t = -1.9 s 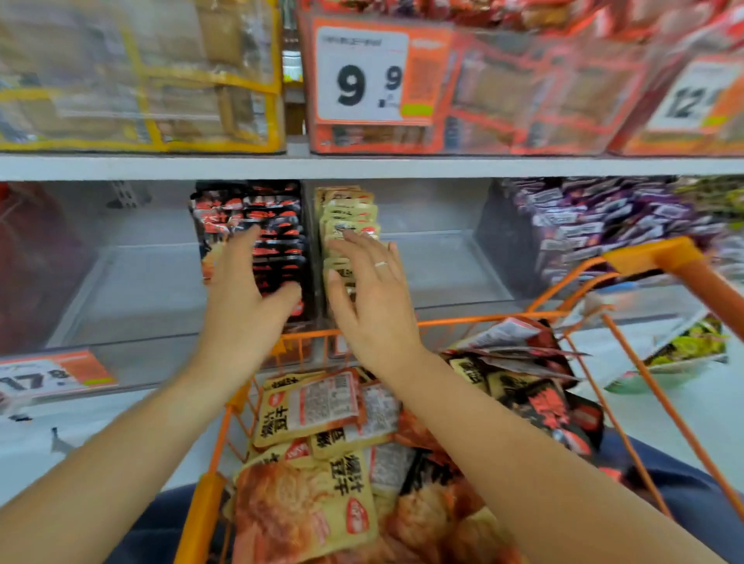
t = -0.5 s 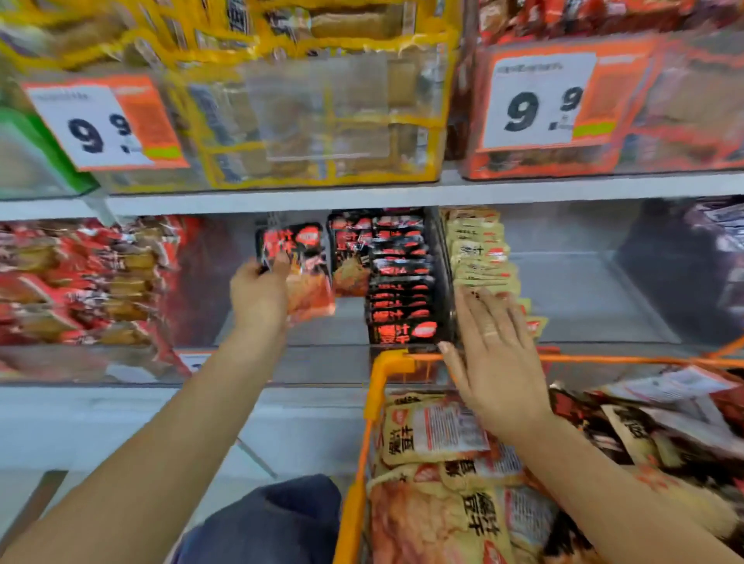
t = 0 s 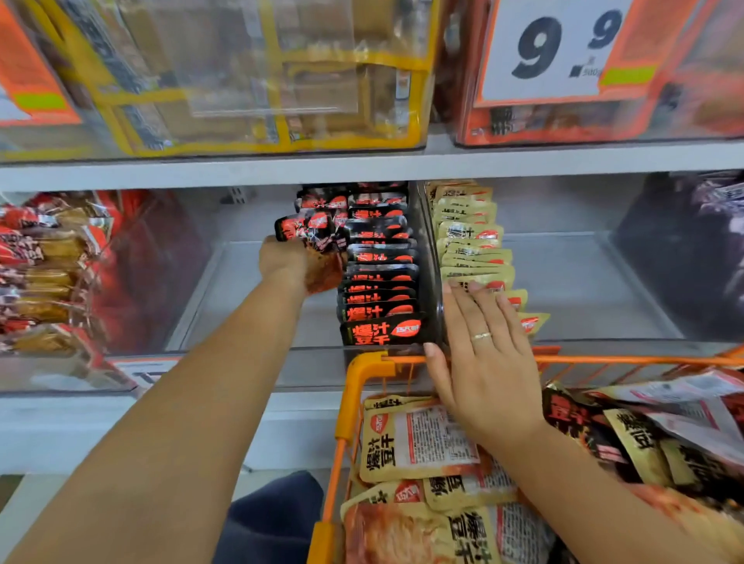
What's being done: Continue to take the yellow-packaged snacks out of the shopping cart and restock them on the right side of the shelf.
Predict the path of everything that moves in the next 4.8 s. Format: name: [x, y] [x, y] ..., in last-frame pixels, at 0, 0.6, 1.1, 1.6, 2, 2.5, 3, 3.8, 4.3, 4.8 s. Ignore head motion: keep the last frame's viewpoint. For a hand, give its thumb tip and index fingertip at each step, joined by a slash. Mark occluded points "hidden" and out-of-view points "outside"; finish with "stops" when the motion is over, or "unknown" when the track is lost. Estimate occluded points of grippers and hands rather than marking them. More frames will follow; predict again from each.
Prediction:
yellow snack packet: [418, 442] [418, 442] [459, 433] [468, 407] [574, 327] [574, 260] [461, 262] [403, 252] [395, 254] [391, 254]
left hand: [299, 244]/[296, 242] [358, 246]/[340, 187] [426, 388]/[431, 329] [439, 388]/[428, 354] [446, 391]/[434, 341] [430, 386]/[433, 344] [443, 276]/[431, 259] [390, 265]/[375, 250] [382, 266]/[367, 258] [380, 268]/[364, 258]
right hand: [433, 330]/[455, 282] [440, 327]/[460, 266] [475, 493]/[425, 423] [525, 423]/[497, 432] [584, 336]/[582, 318] [582, 253]/[586, 230] [570, 202]/[548, 228] [505, 202]/[475, 237] [496, 320]/[516, 336] [460, 384]/[487, 370]

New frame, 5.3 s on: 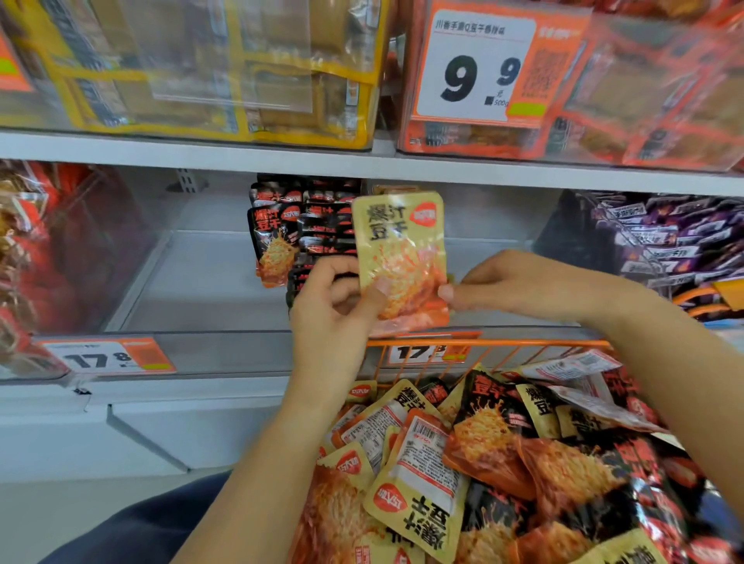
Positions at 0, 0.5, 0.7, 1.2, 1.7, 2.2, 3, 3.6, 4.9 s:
yellow snack packet: [402, 263] [432, 283] [436, 308] [424, 306] [434, 320] hidden hidden hidden hidden
yellow snack packet: [418, 483] [418, 483] [418, 483] [418, 483] [409, 475] [451, 349] [429, 310] [429, 318] hidden
yellow snack packet: [343, 523] [343, 523] [343, 523] [343, 523] [343, 523] [343, 523] [343, 523] [354, 532] [433, 299]
left hand: [386, 278]/[374, 267] [406, 304]/[389, 281] [405, 303]/[390, 264] [368, 286]/[356, 246] [361, 284]/[355, 244] [447, 335]/[451, 323] [385, 314]/[396, 320] [377, 332]/[394, 329] [382, 339]/[380, 327]
right hand: [436, 288]/[461, 314] [460, 286]/[448, 276] [460, 319]/[466, 319] [461, 308]/[462, 320] [413, 544]/[411, 442] [480, 308]/[468, 324] [437, 305]/[437, 299] [373, 559]/[353, 451] [437, 298]/[450, 284]

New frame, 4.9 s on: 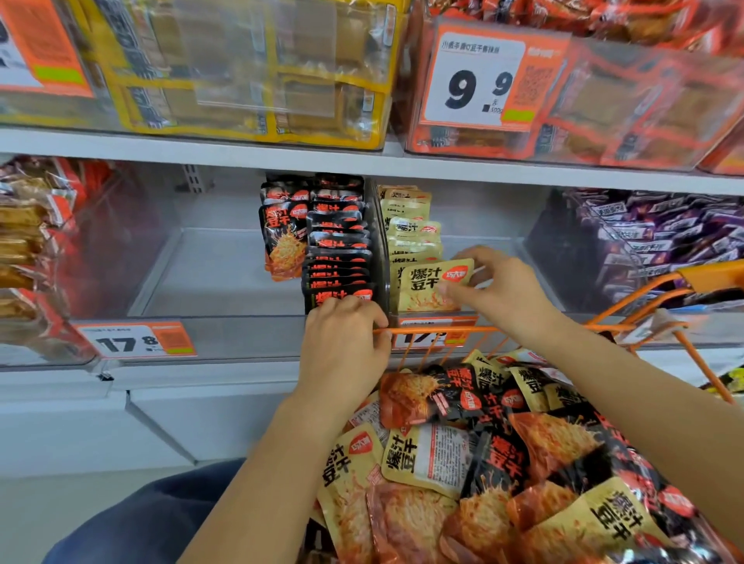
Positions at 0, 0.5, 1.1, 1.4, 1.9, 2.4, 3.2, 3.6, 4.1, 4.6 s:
yellow snack packet: [435, 286] [424, 299] stops
yellow snack packet: [428, 457] [428, 457] [428, 457] [428, 457] [428, 457] [428, 457] [407, 450] [413, 452] [390, 449] [439, 356]
left hand: [389, 322]/[387, 311] [388, 320]/[387, 314] [393, 327]/[392, 323] [395, 322]/[391, 329] [394, 314]/[391, 326] [392, 319]/[389, 328] [404, 301]/[410, 304] [384, 302]/[399, 307] [388, 306]/[406, 313] [432, 331]/[422, 332]
right hand: [439, 285]/[450, 272] [432, 290]/[450, 297] [461, 221]/[442, 275] [416, 202]/[405, 233] [399, 208]/[401, 230] [450, 196]/[433, 223] [439, 461]/[445, 486] [428, 455]/[451, 456] [407, 461]/[412, 454] [443, 354]/[435, 336]

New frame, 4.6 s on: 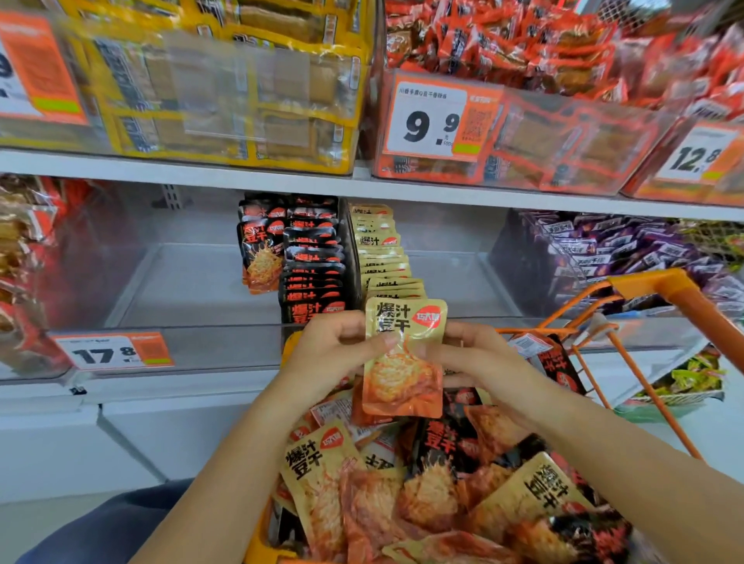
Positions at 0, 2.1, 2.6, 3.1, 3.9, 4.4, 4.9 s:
yellow snack packet: [403, 357] [411, 229] [411, 229] [411, 229] [411, 229] hidden hidden
yellow snack packet: [448, 549] hidden [449, 414] [422, 345] [419, 233] [413, 225] [408, 231]
left hand: [396, 334]/[389, 337] [344, 316]/[340, 279] [350, 307]/[359, 293] [393, 327]/[397, 325] [375, 327]/[383, 333] [374, 327]/[383, 334] [364, 328]/[375, 327]

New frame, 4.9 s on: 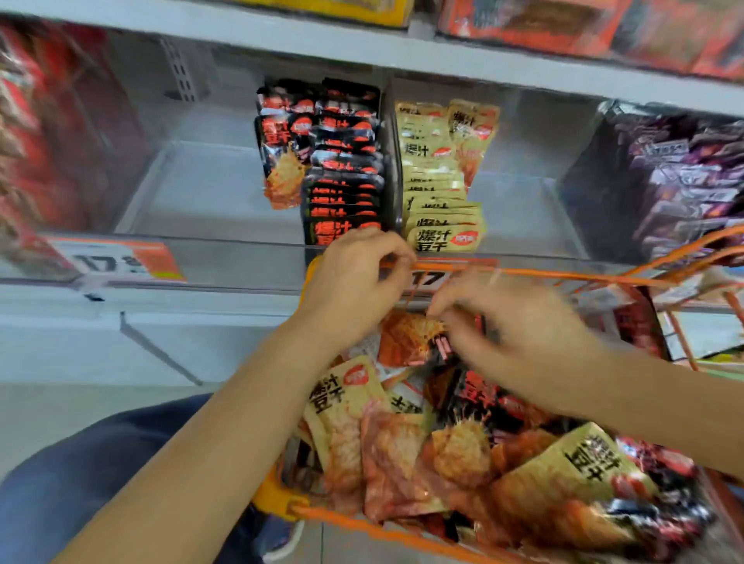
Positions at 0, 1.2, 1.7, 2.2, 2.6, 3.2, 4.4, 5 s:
yellow snack packet: [398, 462] [452, 265] [538, 180] [482, 156] [471, 135] stops
yellow snack packet: [345, 421] [345, 421] [345, 421] [345, 421] [345, 421] [345, 421] [424, 319] [535, 154]
left hand: [401, 260]/[415, 260] [396, 233]/[408, 240] [370, 260]/[375, 252] [377, 267]/[378, 257] [379, 263]/[382, 252] [380, 265]/[384, 253] [391, 230]/[399, 219] [375, 251]/[380, 251]
right hand: [445, 313]/[425, 312] [469, 314]/[490, 254] [534, 192]/[545, 190] [473, 164]/[479, 158] [468, 168]/[481, 165] [493, 137]/[535, 121] [439, 319]/[439, 310] [543, 154]/[546, 152]

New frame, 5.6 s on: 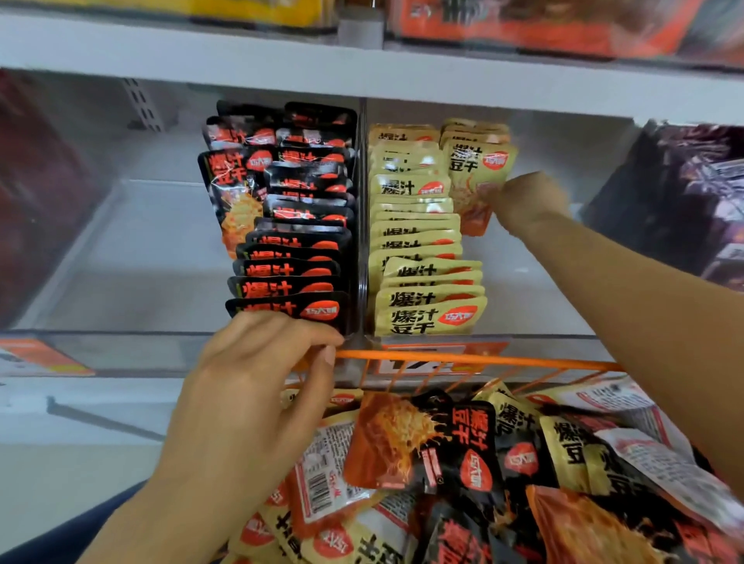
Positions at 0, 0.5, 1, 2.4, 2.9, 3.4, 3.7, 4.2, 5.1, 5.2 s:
yellow snack packet: hidden hidden outside [616, 266] [486, 192] [479, 175] [480, 177] [511, 195] stops
black snack packet: hidden hidden outside outside hidden hidden hidden hidden [711, 444] [659, 438]
left hand: [329, 348]/[339, 343] [325, 351]/[336, 343] [319, 365]/[331, 350] [474, 305]/[439, 241] [435, 304]/[416, 253] [438, 298]/[419, 254] [442, 302]/[419, 254] [441, 310]/[419, 251] [540, 395]/[518, 304] [521, 381]/[505, 325]
right hand: [480, 179]/[494, 208] [520, 183]/[518, 188] [724, 409]/[702, 336] [597, 254]/[612, 247] [490, 190]/[490, 192] [432, 210]/[458, 196] [447, 216]/[465, 189] [517, 196]/[556, 151] outside/[742, 420] [696, 444]/[662, 425]

